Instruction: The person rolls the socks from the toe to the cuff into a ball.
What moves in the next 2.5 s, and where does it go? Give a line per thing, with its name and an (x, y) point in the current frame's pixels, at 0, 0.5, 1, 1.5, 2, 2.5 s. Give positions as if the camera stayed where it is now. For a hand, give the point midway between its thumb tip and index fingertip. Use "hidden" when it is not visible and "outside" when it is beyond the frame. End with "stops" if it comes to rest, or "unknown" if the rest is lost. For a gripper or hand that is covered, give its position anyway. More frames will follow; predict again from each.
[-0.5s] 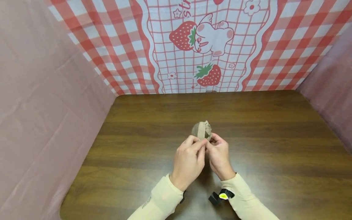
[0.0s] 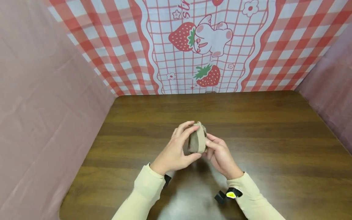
beige patterned sock bundle: (197, 138) (194, 138) (198, 129) (199, 129) (199, 131) (199, 132)
left hand: (203, 139) (203, 140) (200, 125) (200, 125) (199, 128) (195, 128)
right hand: (203, 135) (199, 137) (205, 124) (205, 125) stops

